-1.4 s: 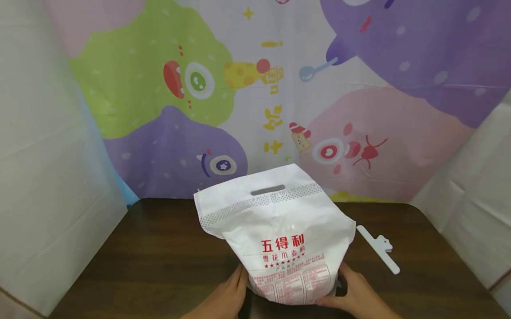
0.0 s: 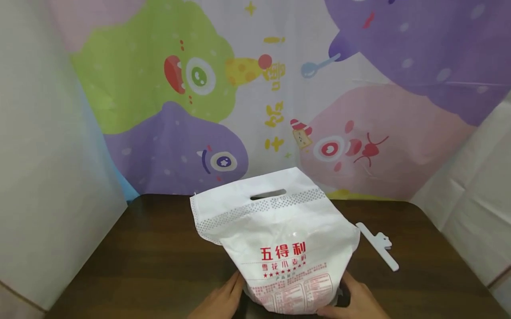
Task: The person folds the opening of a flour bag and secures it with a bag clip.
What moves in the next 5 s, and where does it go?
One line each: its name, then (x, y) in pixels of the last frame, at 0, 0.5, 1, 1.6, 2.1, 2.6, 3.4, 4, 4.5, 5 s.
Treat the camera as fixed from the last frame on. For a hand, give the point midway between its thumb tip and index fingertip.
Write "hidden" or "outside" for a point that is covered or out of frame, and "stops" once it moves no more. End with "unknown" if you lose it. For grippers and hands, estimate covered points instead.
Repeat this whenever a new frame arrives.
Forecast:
left hand: (249, 287) (251, 280) (258, 274) (253, 260) (253, 259) (218, 221) (216, 219) (228, 222) (230, 207) (234, 205)
right hand: (317, 279) (316, 277) (318, 265) (338, 235) (331, 220) (329, 214) (327, 203) (314, 204) (315, 202) (320, 206)

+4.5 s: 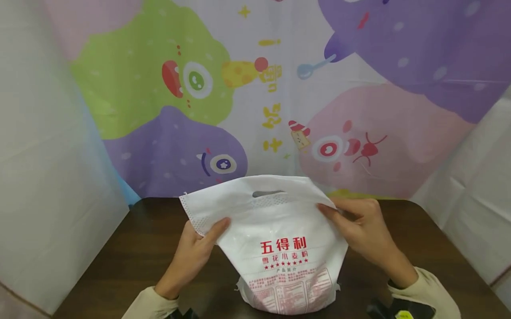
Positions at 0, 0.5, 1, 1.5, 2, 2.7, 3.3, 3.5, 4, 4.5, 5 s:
white flour bag with red print: (278, 242) (278, 242) (278, 243) (280, 243) (280, 247) (278, 243) (280, 252) (279, 252) (277, 249) stops
left hand: (229, 211) (231, 209) (222, 208) (224, 205) (224, 204) (250, 191) (291, 203) (286, 197) (283, 191) (283, 190) (278, 193)
right hand: (313, 206) (319, 210) (318, 206) (323, 208) (320, 209) (331, 205) (329, 223) (329, 227) (330, 227) (316, 227) (322, 232)

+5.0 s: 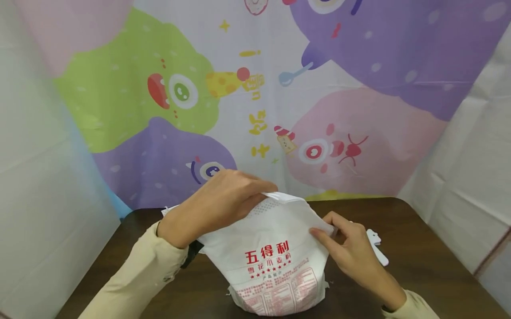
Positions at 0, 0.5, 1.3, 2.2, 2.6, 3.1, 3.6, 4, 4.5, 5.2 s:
left hand: (267, 194) (266, 194) (249, 197) (251, 200) (246, 202) (259, 208) (254, 202) (263, 194) (254, 214) (260, 212)
right hand: (311, 230) (319, 229) (322, 230) (324, 235) (322, 235) (316, 228) (317, 229) (312, 226) (309, 233) (313, 228)

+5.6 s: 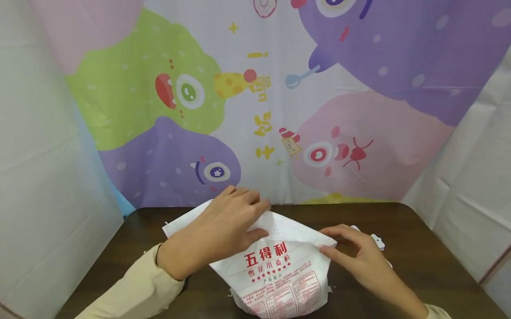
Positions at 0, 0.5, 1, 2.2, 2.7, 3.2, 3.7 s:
left hand: (261, 221) (263, 217) (262, 221) (266, 224) (262, 224) (277, 228) (265, 229)
right hand: (314, 238) (316, 234) (313, 231) (310, 239) (309, 240) (303, 237) (279, 232)

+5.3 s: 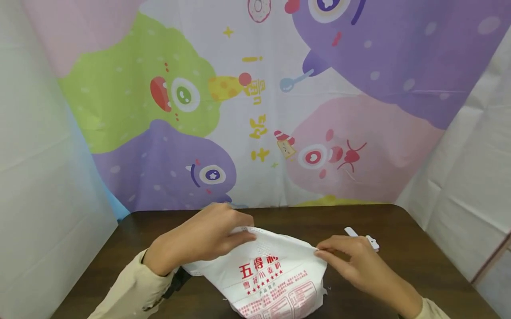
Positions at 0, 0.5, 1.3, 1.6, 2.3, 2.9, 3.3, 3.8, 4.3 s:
left hand: (246, 234) (240, 233) (236, 243) (235, 243) (231, 243) (232, 245) (230, 246) (231, 248) (234, 247)
right hand: (310, 250) (314, 251) (315, 248) (323, 251) (350, 241) (355, 233) (356, 230) (362, 240) (363, 244)

